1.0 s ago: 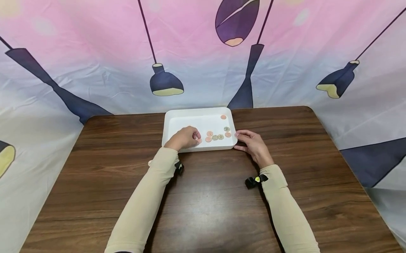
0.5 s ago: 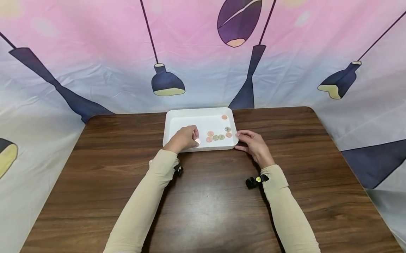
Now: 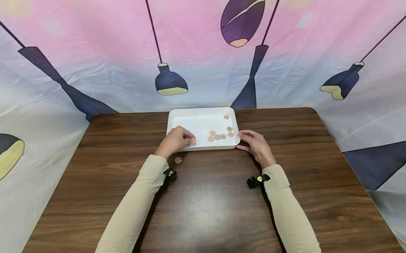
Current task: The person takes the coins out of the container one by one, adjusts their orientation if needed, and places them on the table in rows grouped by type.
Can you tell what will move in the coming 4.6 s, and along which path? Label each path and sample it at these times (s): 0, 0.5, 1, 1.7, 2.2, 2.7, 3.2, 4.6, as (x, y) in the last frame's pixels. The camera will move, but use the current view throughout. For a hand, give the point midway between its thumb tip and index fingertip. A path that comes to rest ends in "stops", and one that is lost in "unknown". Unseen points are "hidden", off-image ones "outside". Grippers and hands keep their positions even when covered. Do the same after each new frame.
copper coin: (192, 141) (182, 143) (165, 156) (150, 173) (150, 180) stops
left hand: (189, 140) (175, 143) (157, 156) (140, 174) (141, 181) (142, 182) (147, 164) (204, 139)

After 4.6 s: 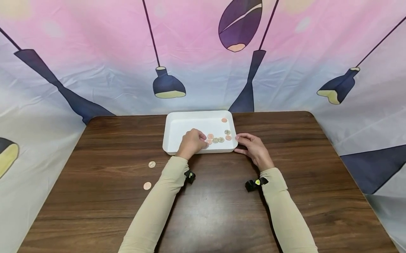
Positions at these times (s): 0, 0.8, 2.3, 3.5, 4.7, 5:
copper coin: (209, 142) hidden (179, 155) (174, 180) (174, 184) (174, 184)
left hand: (202, 142) (200, 146) (172, 153) (165, 181) (176, 164) (190, 146)

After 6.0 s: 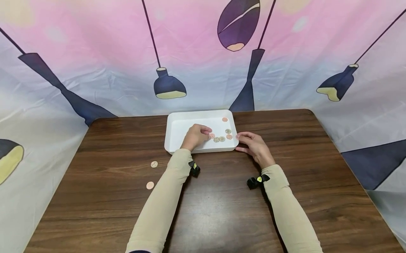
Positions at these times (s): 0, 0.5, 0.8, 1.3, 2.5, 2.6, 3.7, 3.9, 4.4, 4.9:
copper coin: (212, 136) (212, 135) (212, 135) (210, 134) (185, 146) (184, 149) (197, 182) stops
left hand: (206, 135) (208, 135) (208, 136) (206, 134) (177, 144) (177, 147) (189, 180) (190, 180) (190, 179) (202, 147)

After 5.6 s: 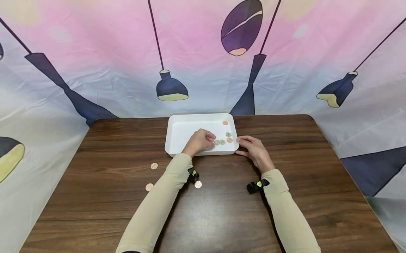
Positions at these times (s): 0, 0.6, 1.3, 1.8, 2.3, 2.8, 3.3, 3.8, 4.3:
gold coin: (217, 142) (216, 142) (216, 141) (215, 141) (214, 148) (213, 149) (211, 147) (205, 143) (197, 145)
left hand: (209, 143) (212, 143) (211, 143) (210, 141) (209, 145) (207, 149) (207, 149) (199, 143) (191, 144)

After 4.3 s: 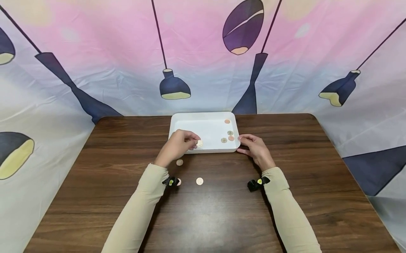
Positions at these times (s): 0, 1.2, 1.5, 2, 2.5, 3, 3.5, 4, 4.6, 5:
gold coin: (199, 143) (199, 160) stops
left hand: (193, 142) (189, 160) (189, 159) (169, 131) (164, 134) (165, 137) stops
right hand: (234, 137) (235, 136) (234, 136) (234, 134) (234, 134) (237, 132) (224, 134) (221, 139) stops

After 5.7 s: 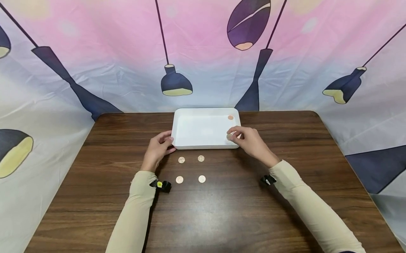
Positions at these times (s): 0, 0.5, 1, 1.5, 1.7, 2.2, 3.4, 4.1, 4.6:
gold coin: (230, 137) (224, 159) stops
gold coin: (233, 129) (233, 129) (233, 129) (233, 129) (233, 129) (233, 129) (224, 130) (221, 131) (219, 133)
right hand: (224, 137) (222, 158) (222, 159) (222, 158) (222, 158) (232, 147) (215, 133) stops

